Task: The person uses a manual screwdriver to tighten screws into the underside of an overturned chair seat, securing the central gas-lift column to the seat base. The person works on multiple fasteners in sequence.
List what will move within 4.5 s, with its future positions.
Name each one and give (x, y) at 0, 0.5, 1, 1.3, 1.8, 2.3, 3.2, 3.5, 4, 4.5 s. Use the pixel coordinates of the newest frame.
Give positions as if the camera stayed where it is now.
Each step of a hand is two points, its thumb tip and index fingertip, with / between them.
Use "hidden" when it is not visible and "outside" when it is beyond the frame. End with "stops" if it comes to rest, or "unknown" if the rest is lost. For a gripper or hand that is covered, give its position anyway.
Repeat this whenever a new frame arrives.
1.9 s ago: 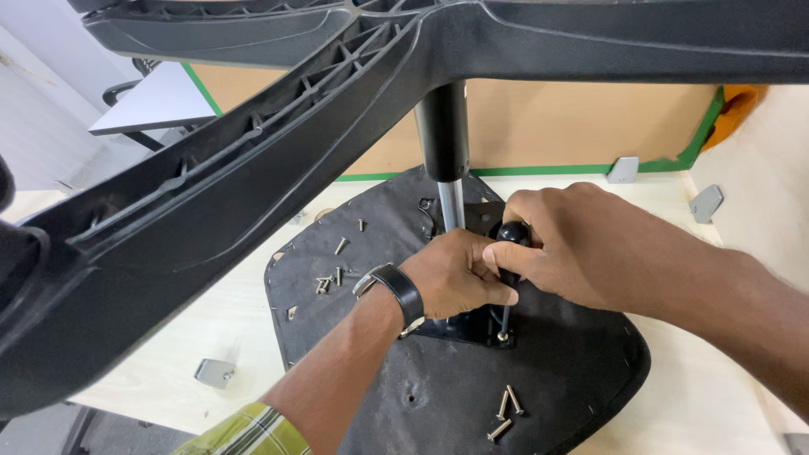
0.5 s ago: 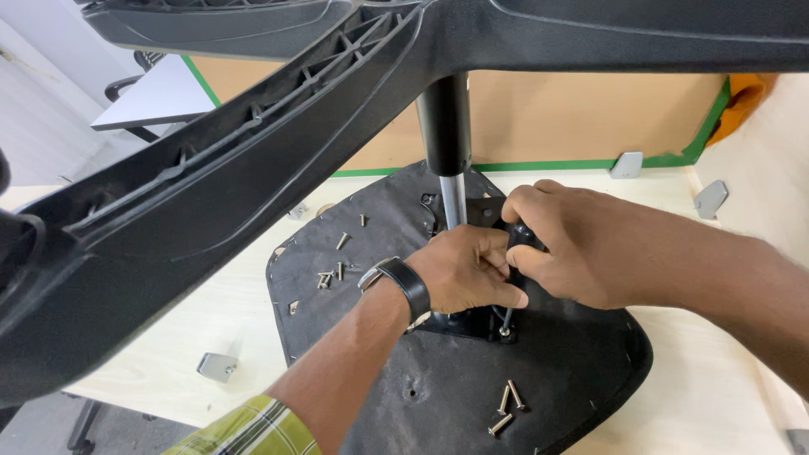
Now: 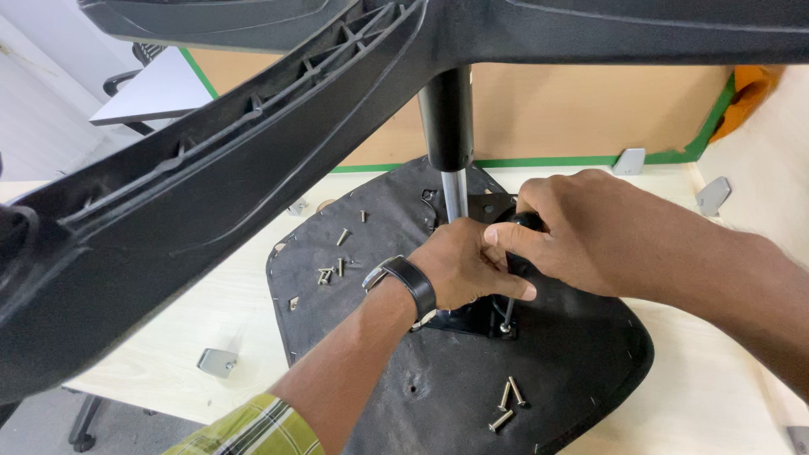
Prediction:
right hand: (506, 253)/(513, 243) (515, 256)/(490, 226) (500, 261)/(550, 250) (531, 241)/(518, 213) (510, 247)/(548, 222) (498, 250)/(579, 255) (532, 251)/(521, 207) (513, 252)/(540, 215) (519, 250)/(556, 244) (516, 248)/(546, 209)

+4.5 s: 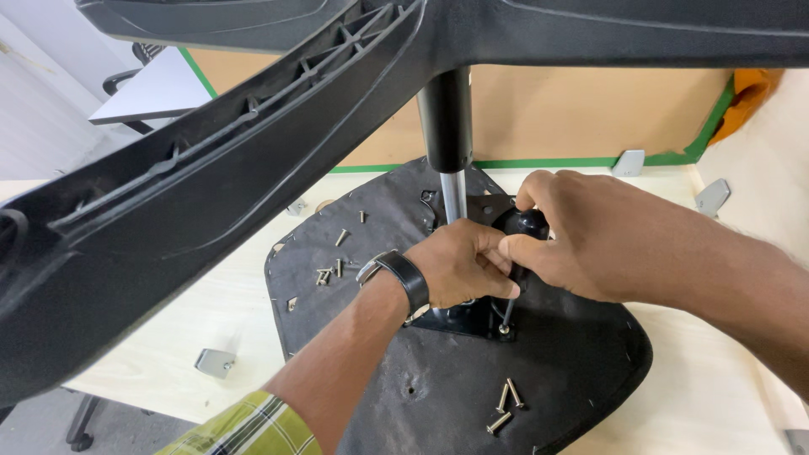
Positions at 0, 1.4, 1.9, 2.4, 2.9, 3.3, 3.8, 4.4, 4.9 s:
right hand: (518, 250)/(548, 211) (500, 249)/(530, 251) (521, 263)/(498, 241) (494, 262)/(514, 222) (494, 257)/(518, 216) (526, 249)/(506, 201) (494, 250)/(548, 265) (531, 253)/(515, 216) (494, 247)/(537, 246)

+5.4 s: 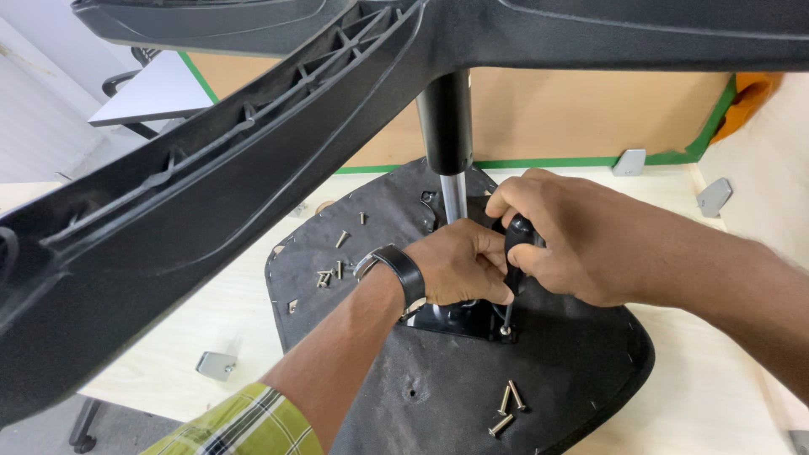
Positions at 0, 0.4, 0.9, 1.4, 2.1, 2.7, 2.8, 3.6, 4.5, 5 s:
left hand: (510, 300)/(496, 285) (516, 298)/(493, 288) (511, 303)/(490, 290) (500, 298)/(482, 290) (511, 302)/(493, 285) (511, 298)/(496, 282) (511, 298)/(495, 286) (509, 292)/(499, 282) (510, 296)/(495, 281) (532, 298)/(485, 290)
right hand: (512, 255)/(500, 213) (506, 250)/(536, 215) (481, 255)/(480, 250) (517, 250)/(495, 224) (499, 258)/(530, 227) (497, 252)/(526, 209) (505, 255)/(567, 254) (495, 254)/(521, 225) (520, 252)/(520, 228) (495, 245)/(543, 244)

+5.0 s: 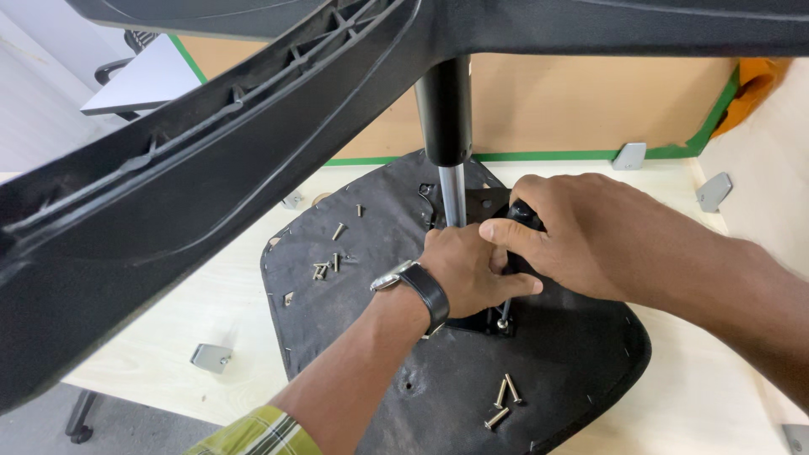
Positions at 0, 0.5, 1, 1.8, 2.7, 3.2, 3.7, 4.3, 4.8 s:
left hand: (535, 291)/(486, 283) (512, 283)/(497, 277) (521, 283)/(487, 268) (508, 276)/(486, 265) (505, 280)/(492, 270) (509, 282)/(508, 266) (510, 283)/(484, 273) (508, 286)/(491, 276) (502, 284)/(496, 275)
right hand: (498, 236)/(547, 235) (518, 243)/(517, 207) (509, 227)/(540, 230) (499, 229)/(523, 187) (494, 233)/(518, 211) (498, 237)/(525, 234) (499, 243)/(528, 216) (486, 238)/(507, 198) (527, 229)/(507, 184)

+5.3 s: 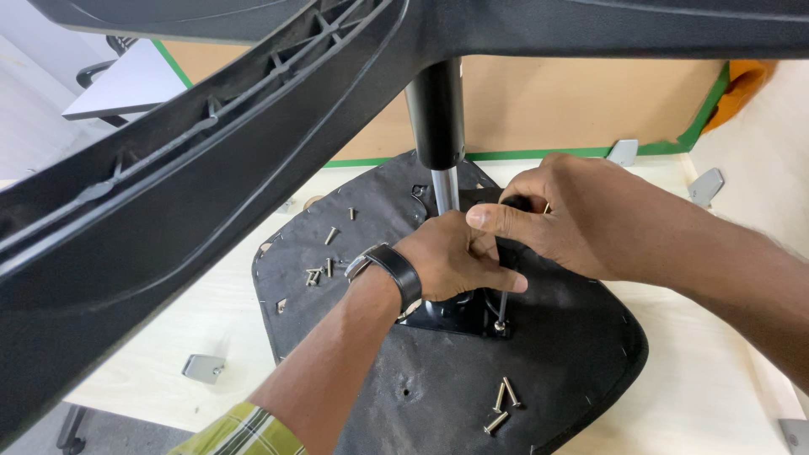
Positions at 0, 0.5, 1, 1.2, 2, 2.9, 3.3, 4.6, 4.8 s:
left hand: (520, 289)/(482, 283) (511, 283)/(485, 273) (494, 282)/(489, 267) (488, 282)/(481, 272) (502, 291)/(490, 276) (515, 286)/(474, 280) (509, 283)/(483, 275) (508, 291)/(477, 278) (501, 292)/(482, 282)
right hand: (466, 221)/(496, 251) (500, 225)/(501, 178) (488, 218)/(525, 219) (510, 222)/(502, 185) (474, 223)/(524, 248) (469, 219)/(507, 212) (483, 227)/(514, 188) (480, 237)/(495, 197) (504, 257)/(483, 217)

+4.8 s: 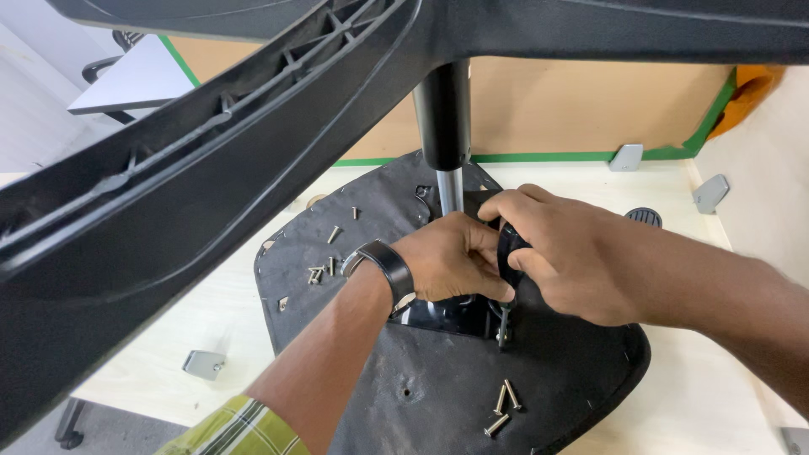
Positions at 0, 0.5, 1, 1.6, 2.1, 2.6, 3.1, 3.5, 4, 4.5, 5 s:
black-handled screwdriver: (509, 269) (510, 266) (524, 252) stops
left hand: (506, 297)/(487, 286) (520, 306)/(483, 301) (501, 355)/(496, 354) (518, 328)/(513, 330) (513, 330)/(504, 326) (511, 329)/(504, 323) (507, 336)/(498, 312) (509, 331)/(512, 323) (499, 341)/(512, 339) (497, 340)/(499, 342) (508, 332)/(515, 330)
right hand: (510, 262)/(489, 222) (520, 256)/(501, 206) (523, 233)/(510, 186) (522, 234)/(514, 194) (520, 236)/(525, 202) (523, 230)/(526, 202) (517, 235)/(528, 205) (518, 237)/(526, 208) (519, 241)/(532, 211) (518, 241)/(535, 215) (528, 243)/(539, 216)

